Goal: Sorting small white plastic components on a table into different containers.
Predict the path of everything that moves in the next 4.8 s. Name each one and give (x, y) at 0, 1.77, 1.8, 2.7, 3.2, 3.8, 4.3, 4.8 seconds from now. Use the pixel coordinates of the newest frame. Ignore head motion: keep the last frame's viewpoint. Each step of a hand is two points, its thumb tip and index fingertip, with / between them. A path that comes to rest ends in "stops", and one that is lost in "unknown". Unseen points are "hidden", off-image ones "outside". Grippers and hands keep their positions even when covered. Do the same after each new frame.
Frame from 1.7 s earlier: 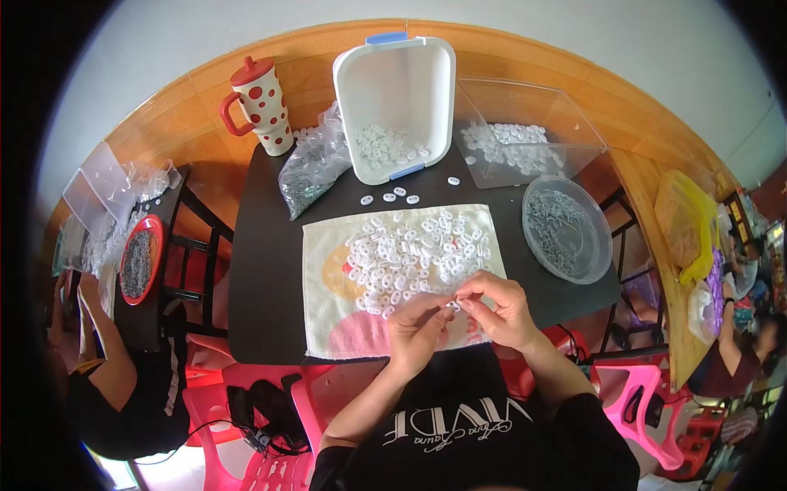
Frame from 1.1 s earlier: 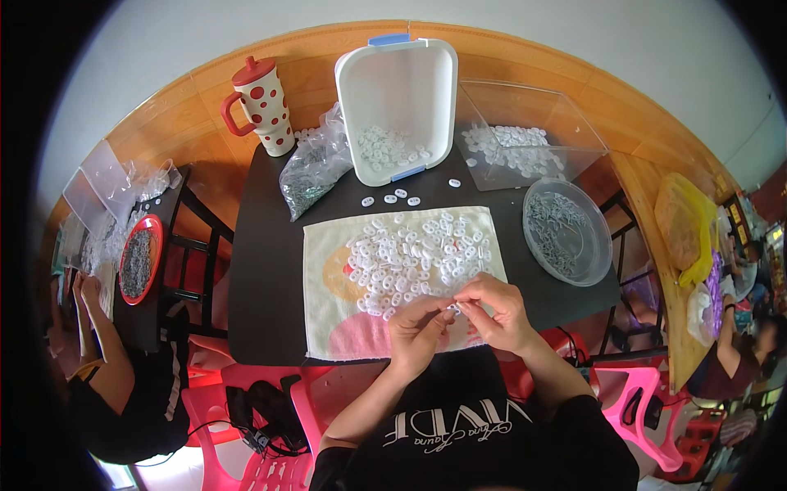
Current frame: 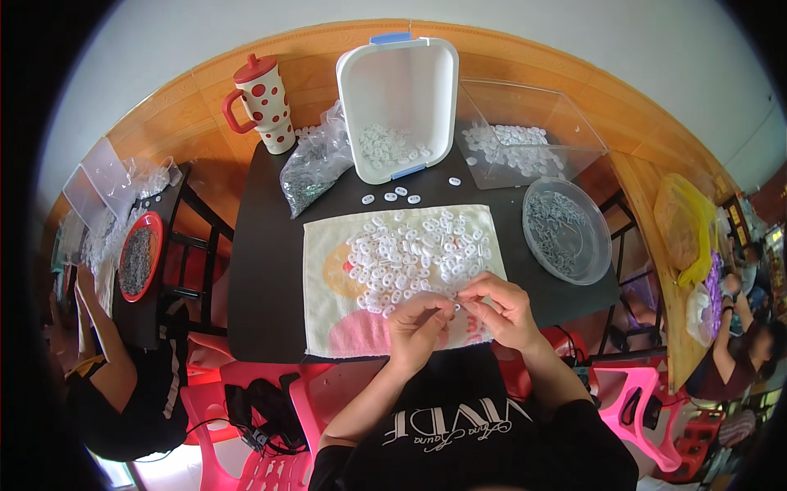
left hand: (448, 312)/(449, 305) (440, 306)/(444, 299) (441, 306)/(444, 300) (442, 307)/(447, 302) (445, 310)/(446, 296) (436, 320)/(445, 309) (428, 331)/(441, 316) (434, 333)/(439, 323)
right hand: (469, 304)/(462, 296) (469, 289)/(464, 283) (467, 289)/(462, 283) (463, 296)/(458, 290) (463, 303)/(451, 292) (460, 319)/(450, 312) (459, 333)/(455, 328) (460, 336)/(461, 332)

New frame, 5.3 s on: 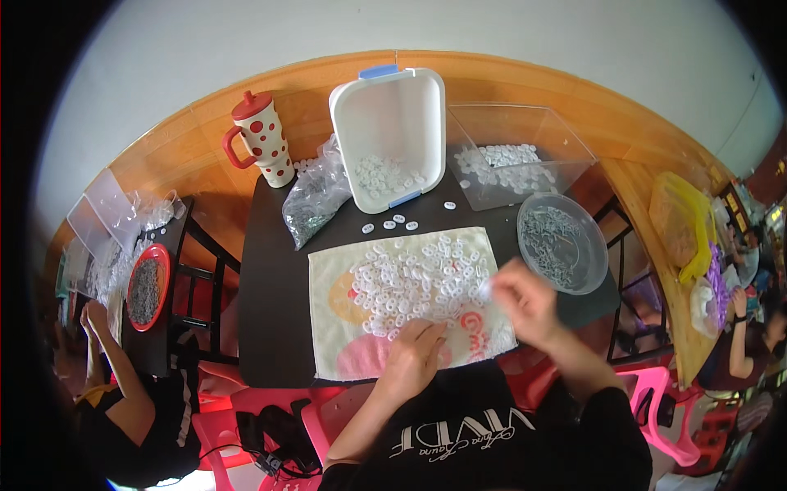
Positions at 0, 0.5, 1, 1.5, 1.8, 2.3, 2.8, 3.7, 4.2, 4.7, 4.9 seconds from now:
left hand: (437, 344)/(443, 326) (441, 343)/(446, 329) (442, 343)/(446, 330) (441, 343)/(445, 329) (436, 340)/(441, 328) (435, 338)/(439, 327) (439, 340)/(441, 328) (437, 340)/(440, 328) (435, 337)/(438, 328) (429, 309)/(430, 301) (423, 314)/(425, 311)
right hand: (496, 285)/(492, 283) (483, 276)/(473, 264) (472, 284)/(459, 278) (458, 292)/(451, 290) (468, 288)/(462, 283) (432, 291)/(426, 290) (450, 267)/(448, 266) (442, 267)/(442, 264) (437, 265)/(437, 261) (436, 304)/(439, 305) (490, 274)/(490, 272)

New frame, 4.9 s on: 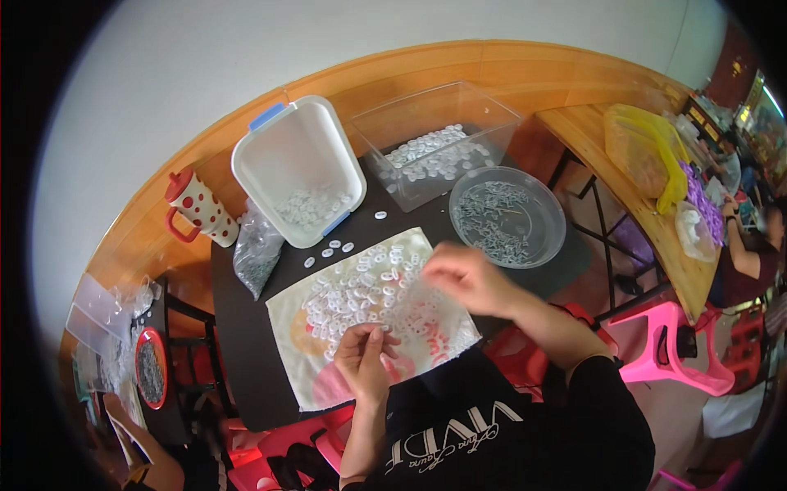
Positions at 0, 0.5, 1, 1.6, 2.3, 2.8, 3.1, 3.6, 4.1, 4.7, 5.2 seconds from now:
white oval plastic base piece: (385, 328) (402, 339) (402, 336) (406, 335) (406, 337) (406, 335) (406, 334) (395, 333) (390, 333) (400, 336) (401, 335)
left hand: (377, 330)/(378, 327) (396, 343)/(395, 337) (395, 341)/(395, 332) (403, 342)/(394, 322) (403, 342)/(394, 323) (405, 343)/(397, 326) (403, 340)/(394, 322) (392, 340)/(385, 322) (388, 340)/(380, 324) (397, 343)/(390, 325) (399, 343)/(390, 324)
right hand: (428, 276)/(427, 274) (510, 229)/(503, 225) (440, 297)/(436, 296) (407, 328)/(402, 326) (410, 329)/(402, 330) (410, 336)/(401, 338) (444, 299)/(438, 295) (430, 336)/(417, 324) (424, 339)/(415, 332) (408, 320)/(399, 316) (404, 328)/(396, 323)

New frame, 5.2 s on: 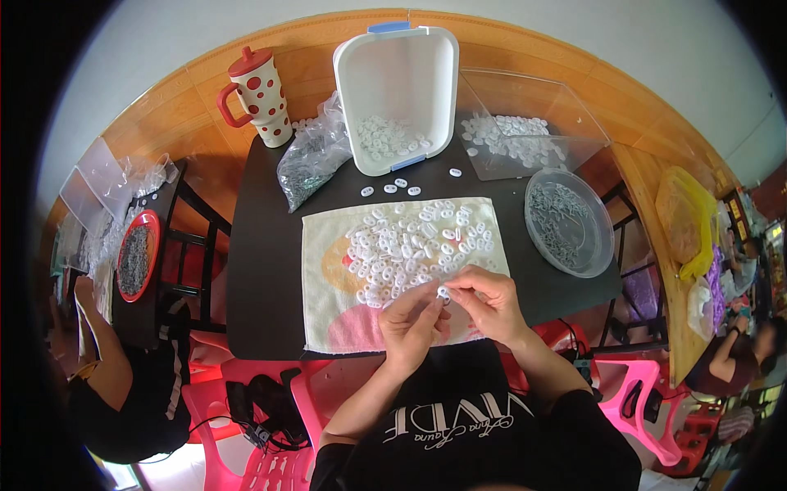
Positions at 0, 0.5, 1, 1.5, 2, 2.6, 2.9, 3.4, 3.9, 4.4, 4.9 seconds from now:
left hand: (438, 305)/(437, 284) (440, 311)/(446, 287) (434, 316)/(444, 295) (436, 314)/(444, 298) (446, 312)/(454, 283) (445, 311)/(453, 293) (440, 314)/(450, 298) (439, 313)/(447, 305) (428, 326)/(440, 316) (434, 324)/(442, 314) (437, 317)/(445, 301)
right hand: (452, 292)/(447, 284) (457, 298)/(453, 293) (464, 308)/(448, 303) (465, 307)/(457, 307) (466, 301)/(460, 298) (466, 306)/(458, 302) (467, 310)/(457, 307) (466, 314)/(460, 312) (460, 337)/(463, 331) (464, 324)/(462, 320) (558, 184)/(559, 180)

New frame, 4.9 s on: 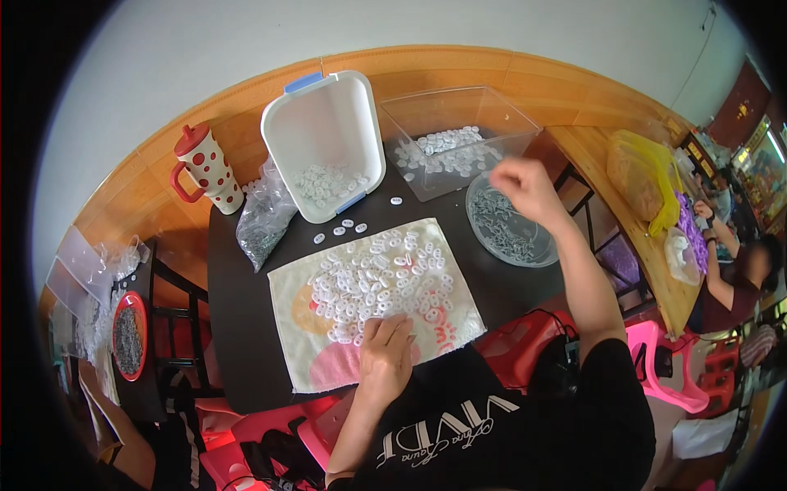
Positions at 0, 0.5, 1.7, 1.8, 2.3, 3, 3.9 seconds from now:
left hand: (408, 339)/(410, 323) (389, 336)/(388, 319) (349, 299)/(352, 286) (349, 299)/(352, 287) (350, 302)/(356, 292) (352, 301)/(355, 296) (390, 311)/(392, 297)
right hand: (493, 186)/(494, 181) (497, 237)/(497, 233) (429, 341)/(422, 337) (427, 342)/(420, 338) (431, 338)/(424, 336) (431, 331)/(422, 331) (404, 307)/(400, 302)

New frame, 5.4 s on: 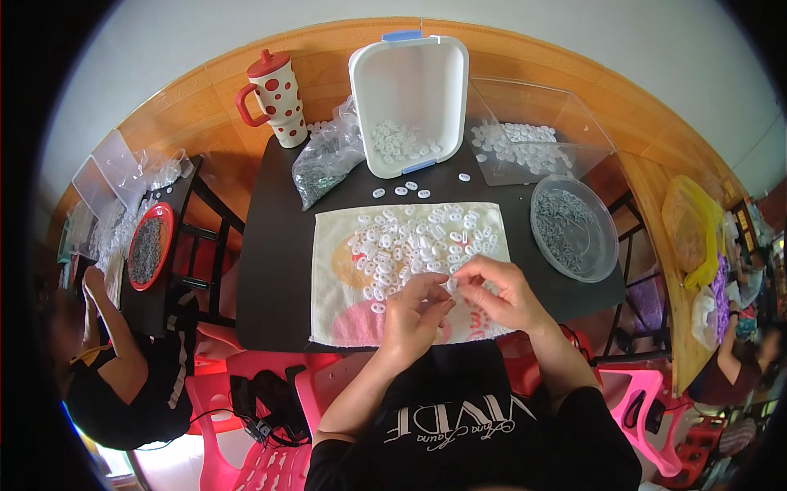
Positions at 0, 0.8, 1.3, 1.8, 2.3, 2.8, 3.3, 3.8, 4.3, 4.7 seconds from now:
white oval plastic cap piece: hidden hidden hidden hidden (449, 290) (445, 296) hidden hidden hidden (516, 203)
left hand: (447, 304)/(442, 278) (443, 304)/(446, 289) (439, 306)/(440, 290) (438, 308)/(439, 288) (444, 312)/(445, 284) (441, 311)/(445, 286) (440, 309)/(449, 293) (431, 320)/(441, 309) (436, 327)/(442, 318) (438, 321)/(444, 304)
right hand: (463, 294)/(457, 284) (479, 294)/(475, 283) (480, 308)/(474, 301) (466, 305)/(462, 297) (455, 291)/(451, 285) (454, 297)/(449, 291) (464, 304)/(455, 301) (462, 328)/(460, 321) (459, 333)/(458, 326) (528, 208)/(527, 209)

